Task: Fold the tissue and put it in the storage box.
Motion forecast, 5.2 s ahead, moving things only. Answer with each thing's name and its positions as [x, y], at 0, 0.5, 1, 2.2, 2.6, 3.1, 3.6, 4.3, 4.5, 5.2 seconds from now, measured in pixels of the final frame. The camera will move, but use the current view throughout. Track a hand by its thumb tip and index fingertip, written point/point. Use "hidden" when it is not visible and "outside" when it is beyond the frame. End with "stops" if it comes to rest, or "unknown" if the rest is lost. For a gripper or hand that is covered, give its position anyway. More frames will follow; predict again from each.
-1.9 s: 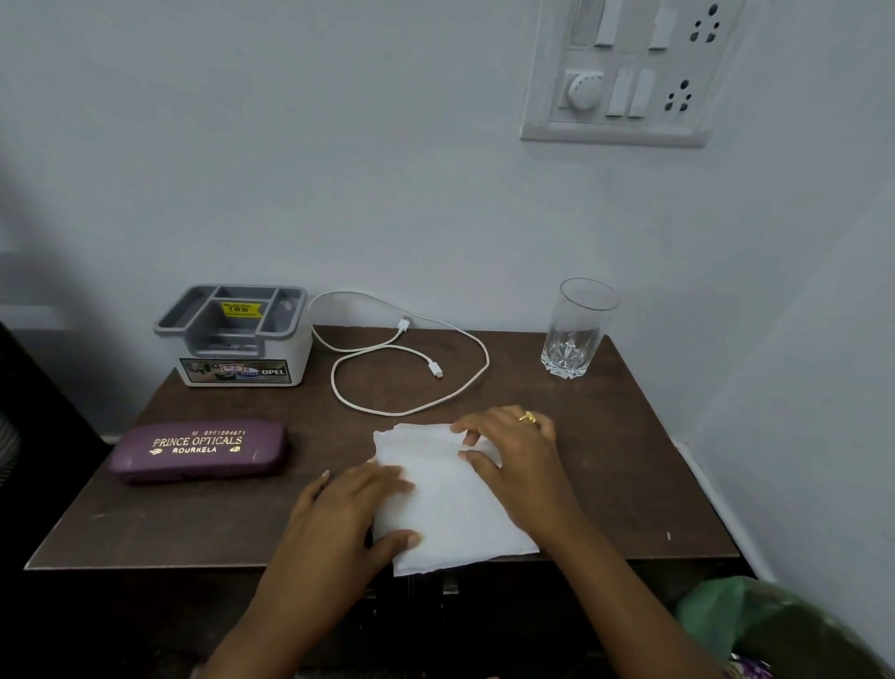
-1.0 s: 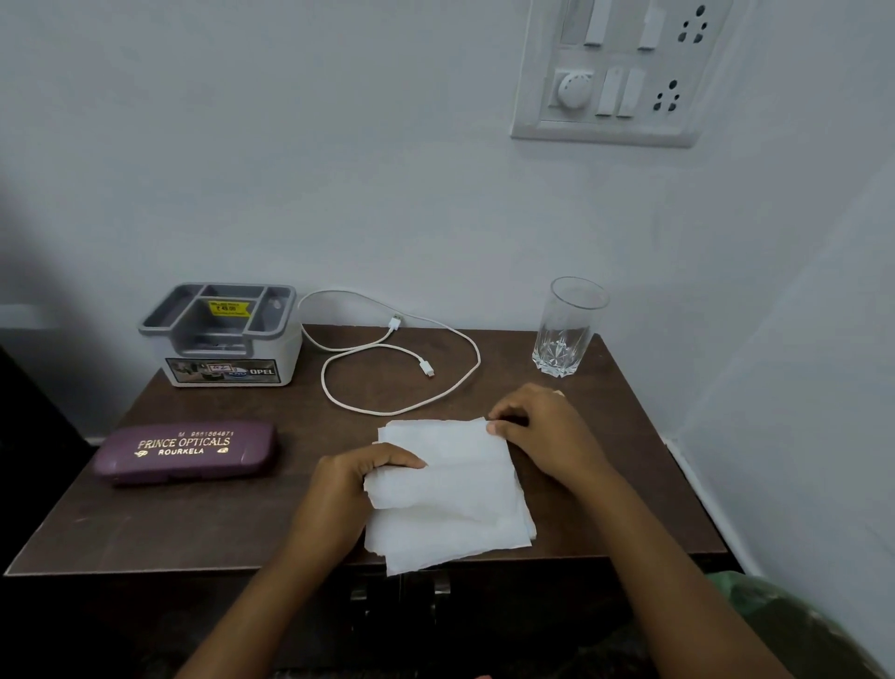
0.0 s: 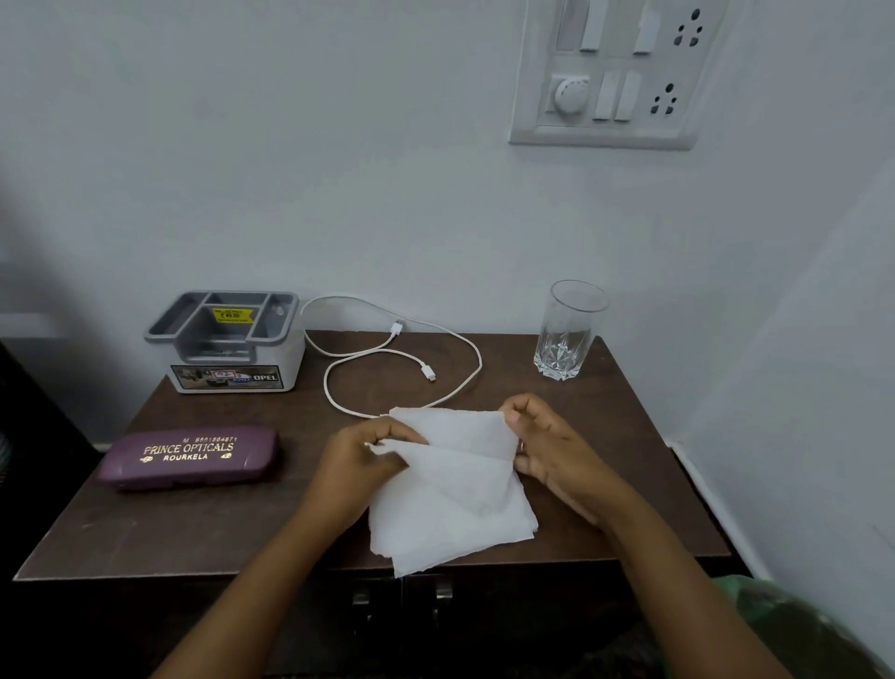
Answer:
white paper tissue: [454, 455] [450, 465] [448, 461] [435, 419] [281, 229] [218, 248] [205, 258] [220, 257] [217, 257] [219, 269]
left hand: [416, 453]/[429, 450] [424, 431]/[394, 398] [422, 469]/[416, 425] [424, 429]/[421, 429] [253, 273]/[256, 268] [208, 279]/[205, 276] [198, 249]/[204, 250] [211, 262]/[212, 252] [203, 251]/[209, 244] [211, 261]/[214, 255]
right hand: [504, 410]/[495, 424] [483, 441]/[489, 395] [489, 456]/[478, 429] [428, 413]/[430, 398] [267, 220]/[281, 217] [232, 286]/[234, 252] [250, 293]/[213, 233] [218, 299]/[236, 259] [222, 296]/[235, 276] [234, 275]/[254, 277]

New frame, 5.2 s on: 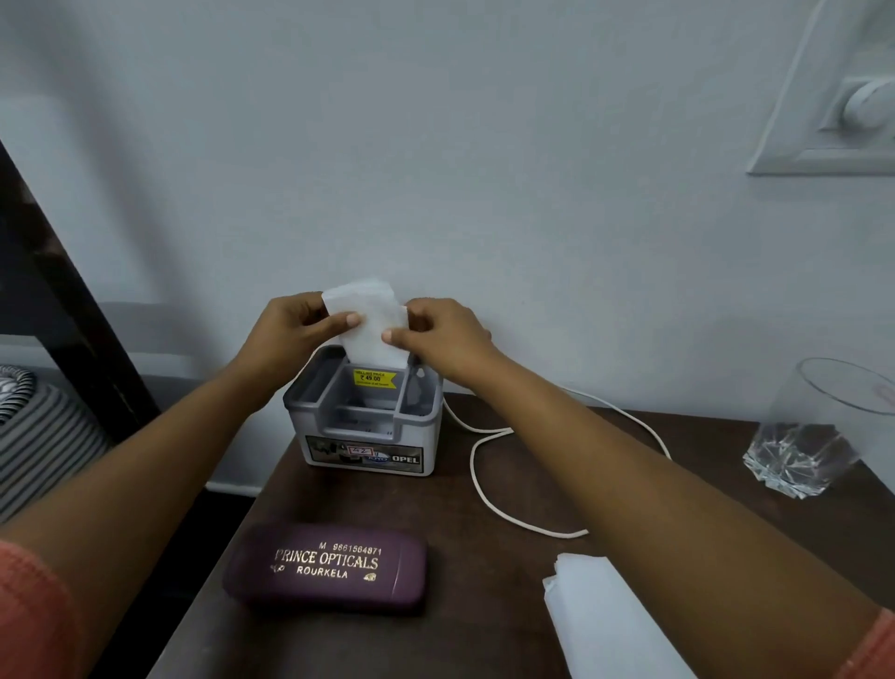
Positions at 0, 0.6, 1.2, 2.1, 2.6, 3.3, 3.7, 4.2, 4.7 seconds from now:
white paper tissue: [369, 325] [383, 335] stops
white paper tissue: [607, 622] [607, 622] [607, 622] [613, 637] [626, 608] [637, 601] [625, 599] [612, 552] [623, 564]
left hand: [359, 314]/[363, 308] [355, 315]/[354, 305] [584, 568]/[573, 555] outside outside/[656, 675] [660, 648]/[654, 648] [708, 669]/[677, 589] [664, 588]/[671, 586] [654, 588]/[651, 577]
right hand: [382, 331]/[399, 332] [410, 328]/[420, 329] outside outside/[727, 654] outside/[694, 634] outside/[677, 627] [700, 630]/[685, 607] [700, 574]/[686, 507] [755, 589]/[731, 559]

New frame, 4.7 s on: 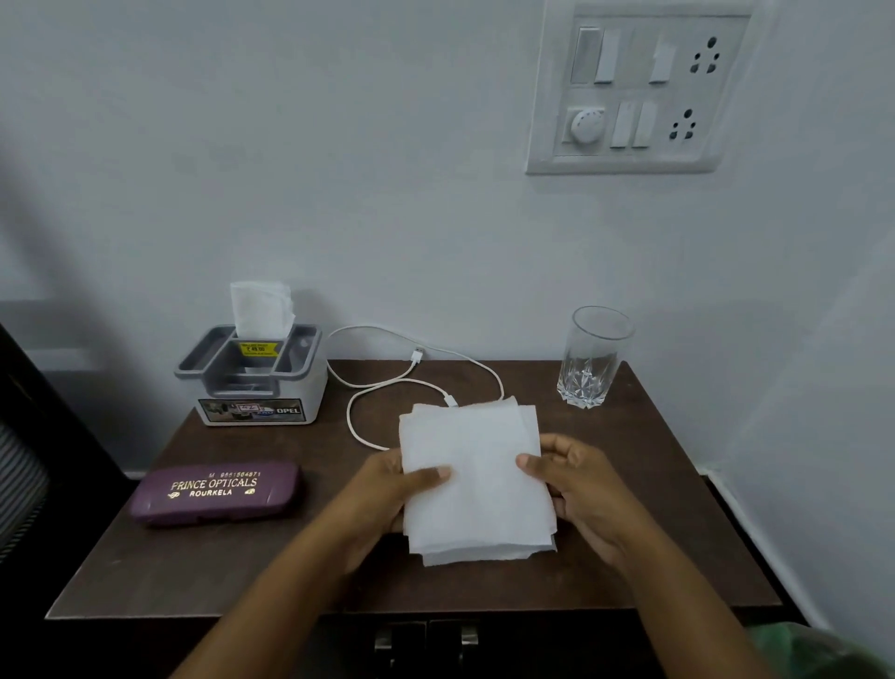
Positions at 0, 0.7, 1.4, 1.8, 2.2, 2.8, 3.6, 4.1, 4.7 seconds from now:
white paper tissue: [475, 476] [481, 463] [492, 533] [492, 540] [497, 559] [493, 547] [422, 534] [297, 400] [246, 301]
left hand: [448, 466]/[455, 464] [450, 421]/[468, 429] [481, 521]/[503, 504] [470, 538]/[508, 502] [466, 526]/[477, 505] [455, 573]/[468, 536] [309, 512]/[292, 521] [274, 383]/[288, 380] [230, 292]/[232, 288]
right hand: [518, 460]/[512, 447] [525, 428]/[494, 433] [539, 466]/[513, 453] [532, 465]/[503, 452] [512, 518]/[498, 498] [515, 519]/[499, 496] [494, 499]/[472, 521] [291, 306]/[293, 282] [246, 344]/[263, 340]

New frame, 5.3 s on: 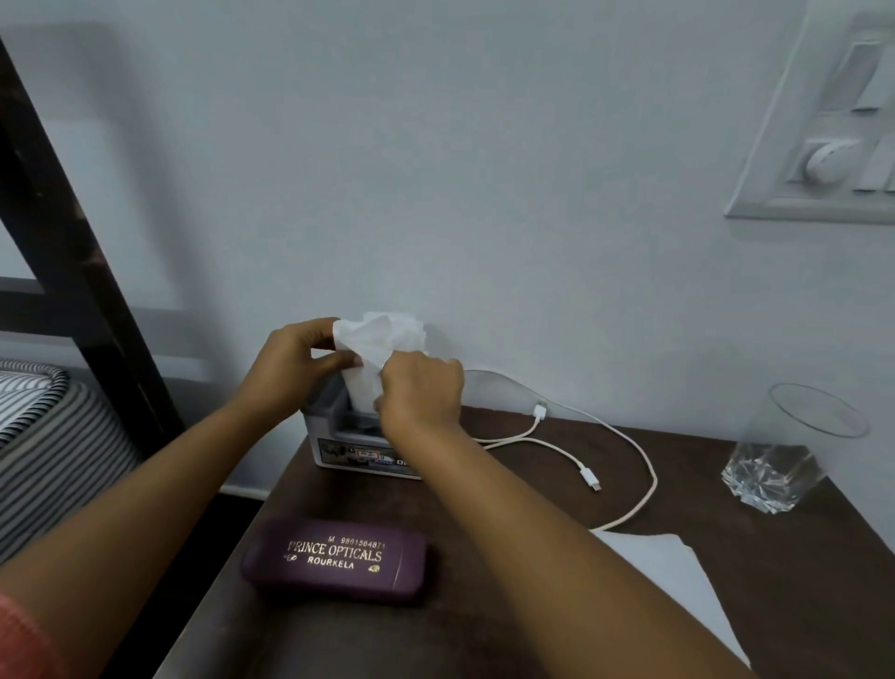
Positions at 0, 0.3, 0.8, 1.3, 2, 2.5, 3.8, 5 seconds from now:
white paper tissue: [372, 361] [376, 365] [378, 364] [375, 376] [377, 366] [387, 376] stops
white paper tissue: [674, 581] [674, 581] [674, 581] [674, 581] [674, 581] [674, 581] [674, 581] [754, 643]
left hand: [358, 354]/[367, 340] [371, 358]/[375, 350] [383, 352]/[370, 362] [378, 355]/[359, 353] [366, 332]/[369, 339] [376, 362]/[369, 367] [561, 603]/[554, 570] [765, 648]/[738, 622]
right hand: [385, 382]/[384, 379] [393, 395]/[403, 377] [368, 399]/[411, 333] [402, 375]/[406, 333] [402, 390]/[424, 316] [403, 367]/[421, 333] [727, 642]/[716, 633] outside/[755, 617]

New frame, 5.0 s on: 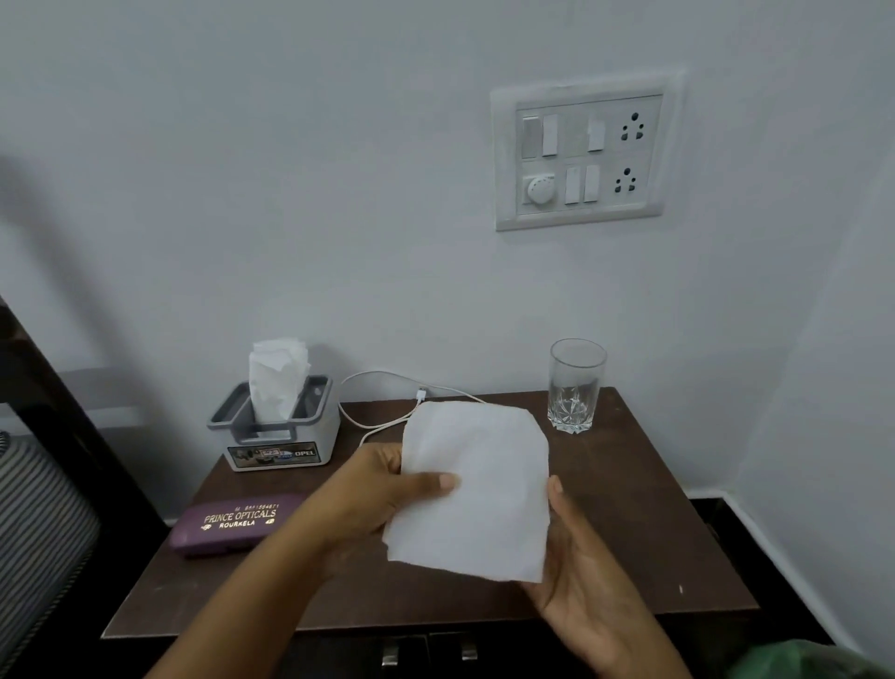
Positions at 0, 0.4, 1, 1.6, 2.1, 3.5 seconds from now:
white paper tissue: [473, 490] [437, 529] [401, 527] [308, 425] [270, 388] [270, 399]
left hand: [456, 483]/[460, 479] [418, 515]/[420, 506] [315, 473]/[351, 474] [272, 422]/[295, 422] [250, 370]/[252, 369] [268, 403]/[254, 384]
right hand: [539, 479]/[486, 479] [474, 538]/[463, 510] [452, 474]/[431, 490] [280, 467]/[292, 419] [263, 404]/[278, 385] [278, 409]/[270, 373]

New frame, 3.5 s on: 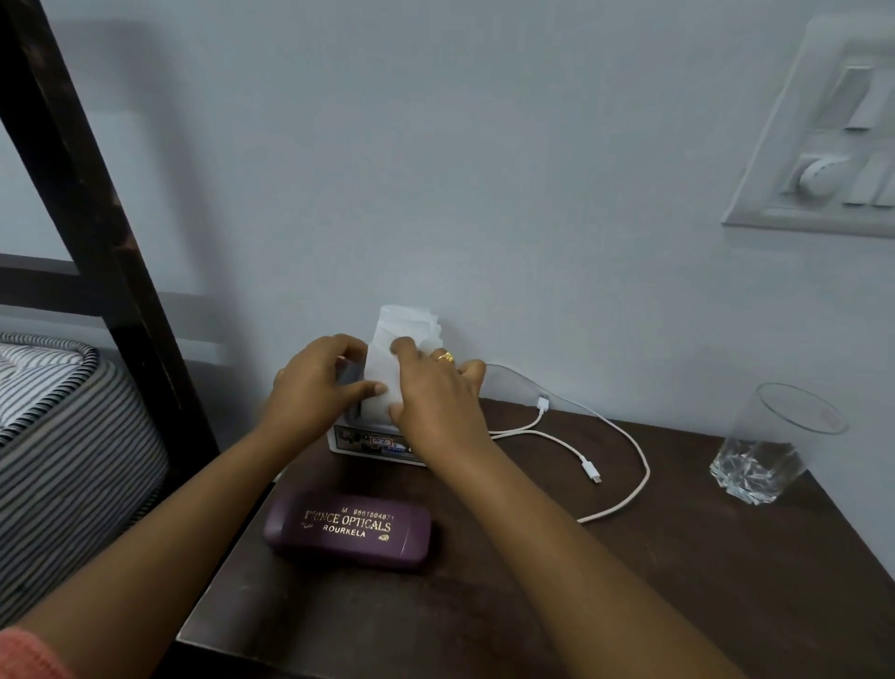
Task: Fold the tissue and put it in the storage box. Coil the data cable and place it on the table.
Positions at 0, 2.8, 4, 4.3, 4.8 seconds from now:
white paper tissue: [387, 378] [428, 402] stops
white data cable: [565, 441] hidden [793, 676] outside [694, 541]

